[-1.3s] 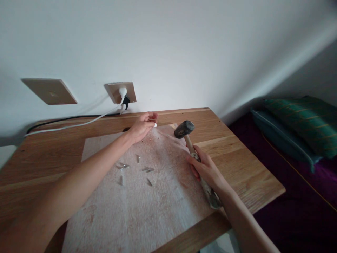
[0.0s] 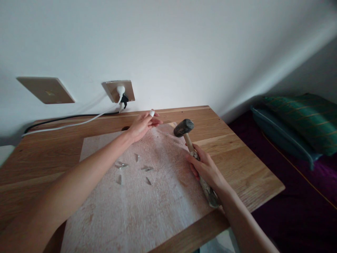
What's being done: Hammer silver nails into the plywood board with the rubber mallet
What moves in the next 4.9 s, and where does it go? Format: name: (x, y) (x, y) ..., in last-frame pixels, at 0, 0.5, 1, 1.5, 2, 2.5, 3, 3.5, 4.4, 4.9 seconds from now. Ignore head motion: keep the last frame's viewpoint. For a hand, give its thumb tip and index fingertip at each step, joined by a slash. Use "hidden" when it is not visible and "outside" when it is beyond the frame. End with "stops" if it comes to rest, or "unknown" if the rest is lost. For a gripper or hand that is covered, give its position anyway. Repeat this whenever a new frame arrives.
left hand: (157, 112)/(157, 117) (158, 114)/(158, 116) (158, 113)/(158, 117) (158, 121)/(157, 113) (157, 110)/(157, 116) (156, 111)/(157, 117) (157, 115)/(156, 115) (157, 113)/(157, 116) (159, 124)/(158, 115) (160, 121)/(157, 116)

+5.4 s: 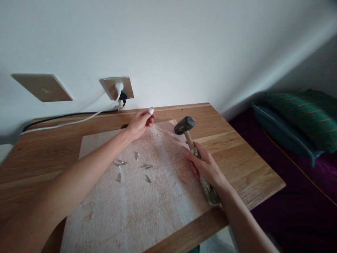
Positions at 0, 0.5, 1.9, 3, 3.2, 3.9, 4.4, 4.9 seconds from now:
small silver nail: hidden hidden (155, 120) (165, 131) stops
left hand: (158, 114)/(154, 117) (161, 118)/(156, 116) (159, 114)/(155, 118) (165, 134)/(164, 135) stops
right hand: (185, 153)/(184, 148) (185, 153)/(184, 148) (185, 152)/(184, 149) (189, 159)/(191, 156) (189, 160)/(192, 159) (189, 157)/(194, 161) stops

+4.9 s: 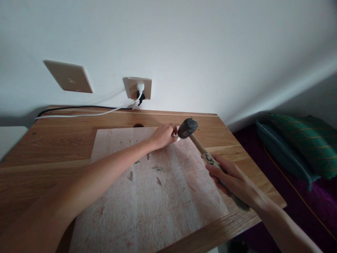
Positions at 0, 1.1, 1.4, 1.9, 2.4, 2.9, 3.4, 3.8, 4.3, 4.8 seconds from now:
rubber mallet with wooden handle: (204, 153) (206, 154) (207, 153) (203, 155) (210, 164) stops
small silver nail: (149, 156) (149, 156) (149, 156) (149, 156) (149, 156) (149, 156) (149, 156) (153, 154) (162, 135) (169, 134)
left hand: (175, 137)/(176, 137) (175, 138)/(177, 138) (175, 138)/(177, 138) (179, 142)/(179, 133) (174, 145)/(170, 141) (147, 156)/(149, 157) (147, 158)/(147, 158) (155, 154)/(155, 158) (163, 137)/(166, 134) (169, 137)/(170, 136)
right hand: (204, 163)/(206, 169) (206, 164)/(206, 169) (206, 163)/(206, 167) (204, 166)/(206, 171) (208, 172)/(213, 183) (206, 176)/(207, 183) (207, 175)/(207, 183) (207, 175)/(208, 183) (206, 175)/(206, 182) (207, 174)/(205, 179)

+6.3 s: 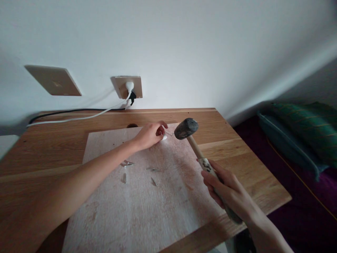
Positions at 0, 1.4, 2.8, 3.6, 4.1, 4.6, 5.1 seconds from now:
rubber mallet with wooden handle: (202, 159) (191, 155) (190, 156) (196, 172) stops
small silver nail: (150, 168) (150, 168) (150, 168) (150, 168) (152, 149) (153, 133) (155, 136)
left hand: (161, 136)/(167, 131) (160, 136)/(167, 131) (159, 136)/(167, 132) (160, 153)/(165, 154) (150, 171)/(154, 176) (152, 134)/(156, 134) (153, 137)/(157, 137)
right hand: (200, 169)/(204, 177) (189, 168)/(187, 166) (186, 168)/(185, 165) (194, 186)/(190, 181) (194, 185)/(190, 181) (194, 186)/(190, 185) (195, 185)/(190, 182)

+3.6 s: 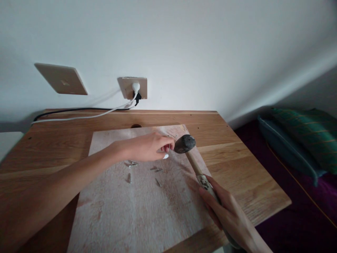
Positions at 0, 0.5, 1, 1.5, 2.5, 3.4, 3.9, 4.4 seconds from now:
rubber mallet with wooden handle: (200, 174) (201, 176) (200, 175) (200, 175) (191, 160) (184, 159) stops
small silver nail: (154, 168) (156, 149) (158, 134) (160, 137) stops
left hand: (165, 154)/(170, 155) (155, 172)/(159, 177) (156, 135)/(160, 135) (157, 138)/(162, 138) (157, 138)/(159, 139) stops
right hand: (198, 188)/(193, 183) (199, 187)/(193, 183) (199, 188)/(194, 186) (199, 187)/(194, 183) (189, 172)/(188, 171) (183, 171)/(181, 166) (183, 172)/(181, 167) (184, 172)/(183, 168)

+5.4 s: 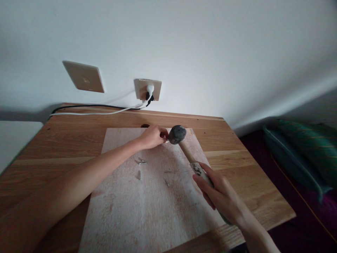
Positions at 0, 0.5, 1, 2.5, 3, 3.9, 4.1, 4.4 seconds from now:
rubber mallet with wooden handle: (194, 162) (199, 168) (200, 177) (200, 177) (200, 177) (187, 159) stops
small silver nail: (168, 171) (168, 171) hidden (161, 134) (162, 137) stops
left hand: (163, 140)/(167, 142) (164, 141)/(167, 139) (166, 173)/(166, 175) (158, 137)/(159, 136) (159, 139)/(159, 139) (156, 139)/(165, 132) stops
right hand: (193, 175)/(189, 168) (198, 179)/(194, 174) (199, 188)/(193, 184) (199, 187)/(194, 182) (199, 187)/(194, 182) (186, 172)/(183, 169) (185, 172)/(182, 169) (185, 172)/(181, 166)

